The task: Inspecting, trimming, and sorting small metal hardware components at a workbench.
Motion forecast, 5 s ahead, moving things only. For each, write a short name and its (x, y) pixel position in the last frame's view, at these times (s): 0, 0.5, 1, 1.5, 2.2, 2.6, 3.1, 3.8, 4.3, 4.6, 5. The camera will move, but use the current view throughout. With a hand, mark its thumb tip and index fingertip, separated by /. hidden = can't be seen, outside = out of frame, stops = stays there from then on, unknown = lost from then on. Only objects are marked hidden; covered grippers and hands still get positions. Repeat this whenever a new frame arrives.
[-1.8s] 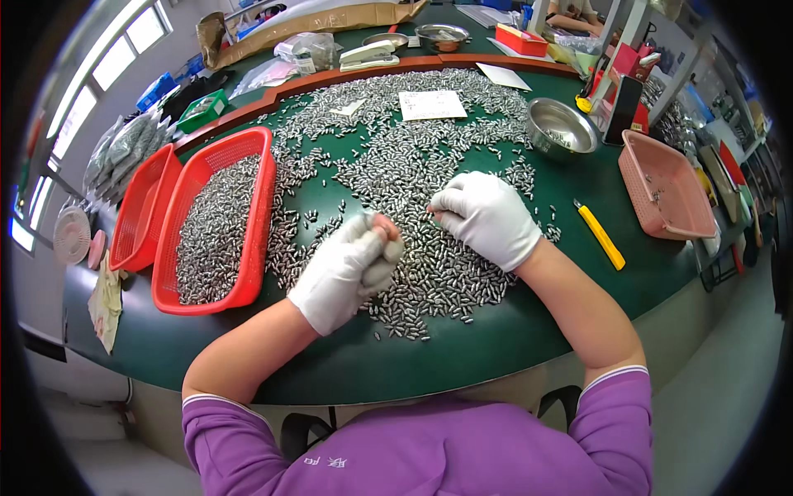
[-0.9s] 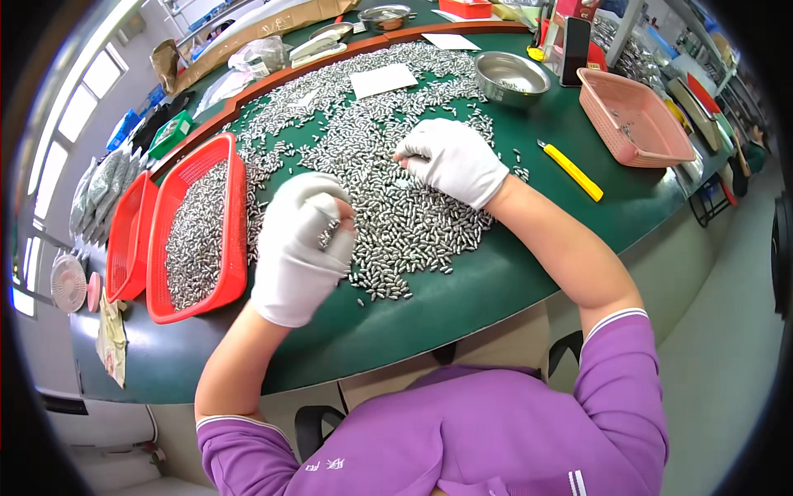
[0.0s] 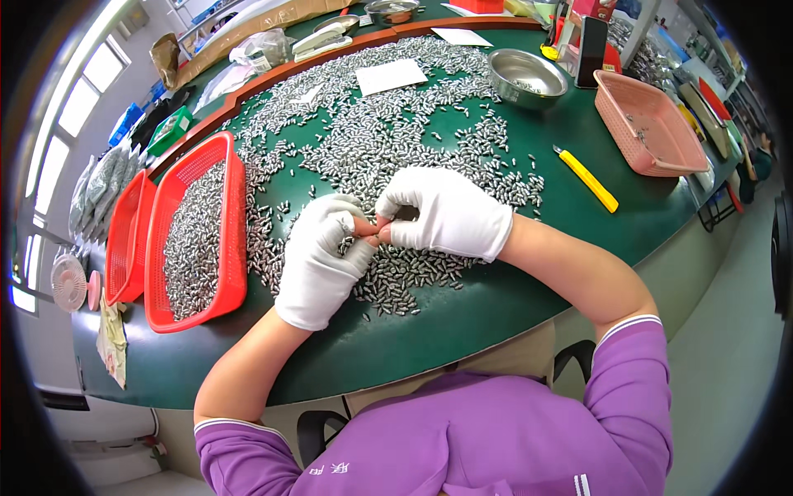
yellow utility knife: (589, 180) (589, 180) (592, 182) (483, 347) (459, 345) (456, 341) (554, 217) (566, 183) stops
left hand: (372, 242)/(367, 232) (384, 261)/(379, 257) (419, 325)/(417, 319) (409, 324)/(414, 320) (410, 327)/(405, 319) (404, 327)/(404, 321) (408, 291)/(406, 290) (348, 215)/(356, 212) (367, 236)/(376, 227) (381, 241)/(389, 241) (377, 236)/(386, 241)
right hand: (386, 240)/(388, 225) (419, 156)/(424, 147) (597, 188)/(605, 180) (504, 370)/(487, 323) (487, 384)/(469, 337) (496, 378)/(465, 336) (584, 270)/(562, 220) (418, 226)/(420, 216) (404, 226)/(405, 215) (395, 247)/(395, 228) (420, 209)/(408, 189)

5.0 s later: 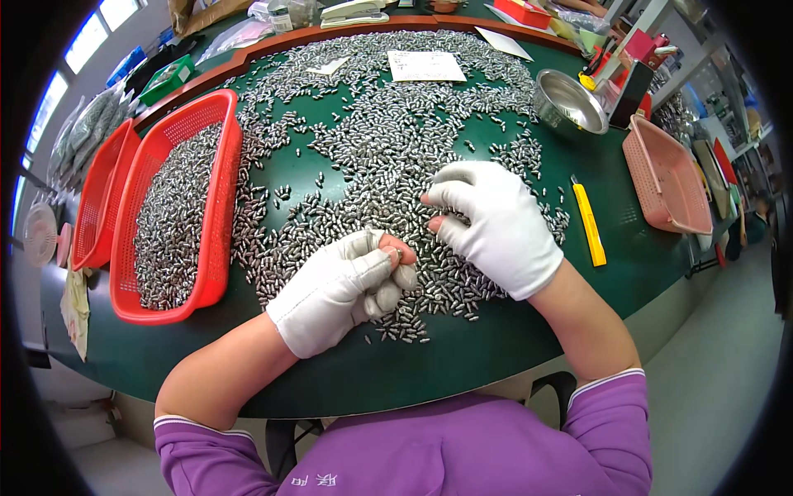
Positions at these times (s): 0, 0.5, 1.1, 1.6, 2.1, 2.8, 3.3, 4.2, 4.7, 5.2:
small oval metal piece: hidden hidden hidden hidden hidden hidden hidden (393, 252) (405, 290) (415, 324)
left hand: (398, 251)/(405, 256) (392, 244)/(399, 251) (396, 253)/(400, 245) (390, 243)/(397, 248) (388, 242)/(392, 246) (392, 248)/(395, 248) (389, 247)/(392, 246) (386, 242)/(393, 249) (413, 312)/(414, 307) (423, 356)/(413, 351)
right hand: (442, 223)/(434, 199) (432, 227)/(436, 218) (418, 240)/(424, 224) (417, 224)/(419, 212) (419, 224)/(423, 212) (405, 253)/(412, 244) (412, 237)/(414, 225) (434, 201)/(439, 196) (465, 150)/(482, 153) (586, 229)/(598, 223)

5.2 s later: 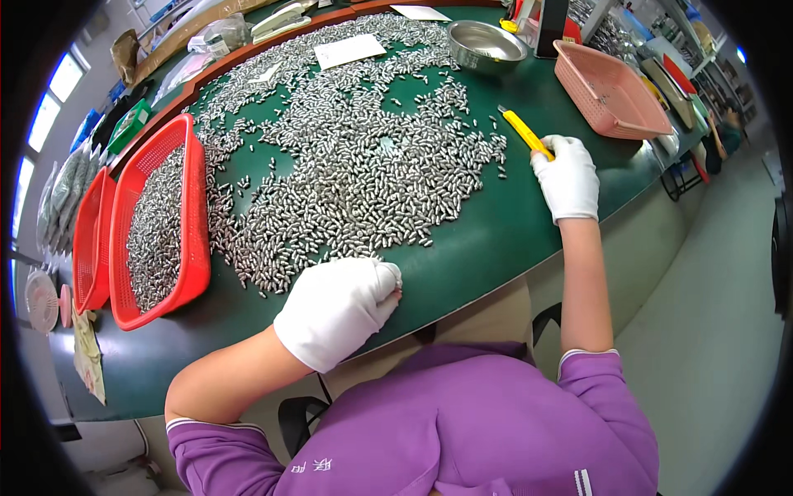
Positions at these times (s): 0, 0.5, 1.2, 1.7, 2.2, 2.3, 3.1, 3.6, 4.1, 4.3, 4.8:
yellow utility knife: (528, 135) (481, 289) (435, 309) (432, 308) (433, 309) (434, 309) (544, 117) (514, 110) stops
small oval metal piece: (378, 264) (396, 293) (393, 291) (394, 291) (394, 292) hidden hidden hidden hidden hidden hidden
right hand: (534, 152)/(546, 144) (485, 322)/(478, 267) (480, 343)/(446, 300) (476, 347)/(440, 301) (477, 348)/(442, 303) (479, 345)/(442, 302) (557, 152)/(545, 113) (394, 148)/(393, 151) (366, 172)/(369, 159) (362, 203)/(357, 184) (360, 202)/(348, 188)

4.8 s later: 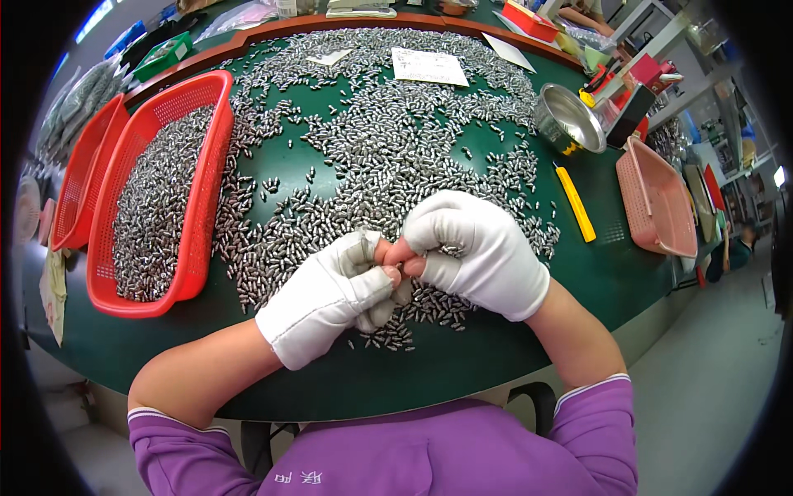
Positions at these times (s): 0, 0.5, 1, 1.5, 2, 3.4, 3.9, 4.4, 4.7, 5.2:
left hand: (402, 264)/(397, 268) (393, 255)/(401, 268) (389, 267)/(389, 249) (389, 262)/(393, 250) (397, 259)/(399, 248) (401, 263)/(403, 263) (392, 244)/(399, 263) (394, 260)/(400, 254) (397, 258)/(395, 260) (393, 254)/(397, 262)
right hand: (407, 268)/(401, 252) (434, 227)/(435, 216) (436, 230)/(439, 221) (435, 230)/(440, 220) (433, 225)/(438, 216) (409, 268)/(412, 252) (432, 235)/(434, 223) (403, 244)/(405, 237) (412, 246)/(408, 230) (416, 231)/(416, 217)

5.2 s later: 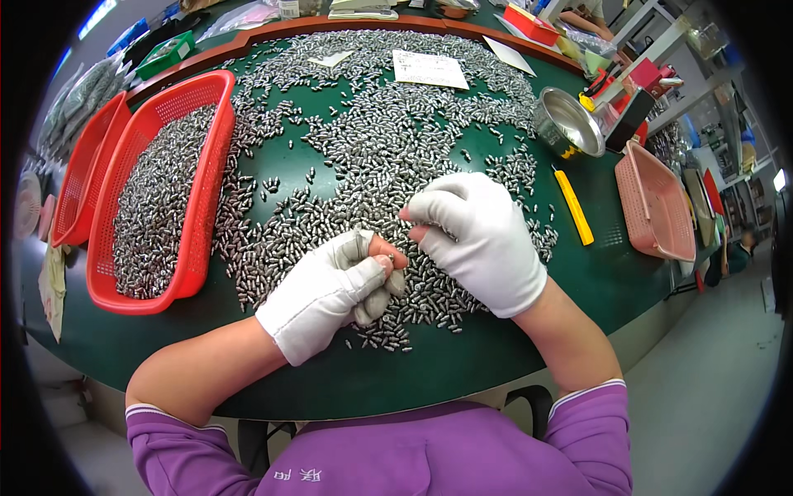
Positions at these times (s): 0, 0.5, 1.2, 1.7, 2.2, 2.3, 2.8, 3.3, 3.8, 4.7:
left hand: (393, 255)/(396, 263) (392, 267)/(391, 265) (391, 268)/(395, 272) (388, 263)/(396, 270) (389, 256)/(384, 258) (389, 257)/(383, 258) (374, 268)/(375, 247) (360, 256)/(371, 233) (377, 248)/(382, 240) (379, 244)/(391, 264)
right hand: (415, 233)/(415, 218) (407, 265)/(410, 255) (402, 268)/(399, 265) (421, 215)/(422, 208) (454, 188)/(463, 174) (457, 188)/(464, 172) (429, 226)/(413, 213) (418, 242)/(409, 232) (415, 223)/(422, 213) (410, 256)/(415, 245)

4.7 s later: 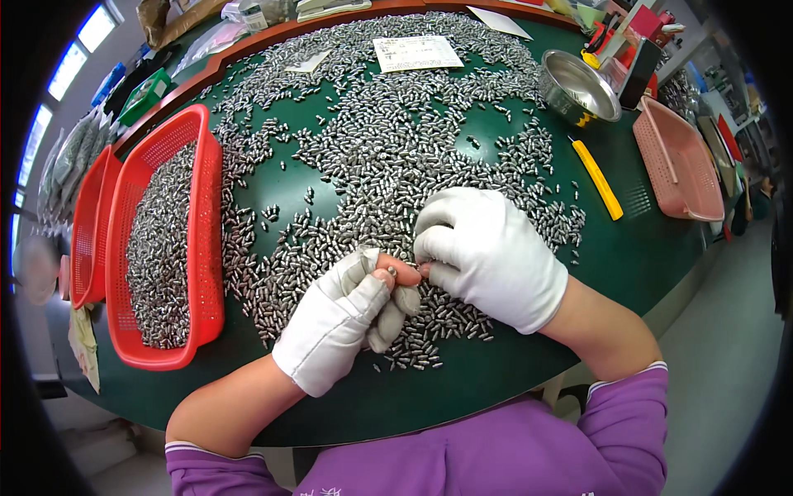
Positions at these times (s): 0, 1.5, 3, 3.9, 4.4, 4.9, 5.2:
left hand: (389, 264)/(407, 279) (400, 277)/(398, 276) (401, 281)/(404, 281) (400, 273)/(406, 284) (401, 275)/(400, 280) (391, 270)/(397, 276) (400, 282)/(405, 280)
right hand: (426, 265)/(430, 252) (442, 251)/(446, 238) (416, 272)/(414, 257) (430, 260)/(432, 248) (431, 259)/(431, 246) (424, 264)/(424, 251) (414, 278)/(416, 260)

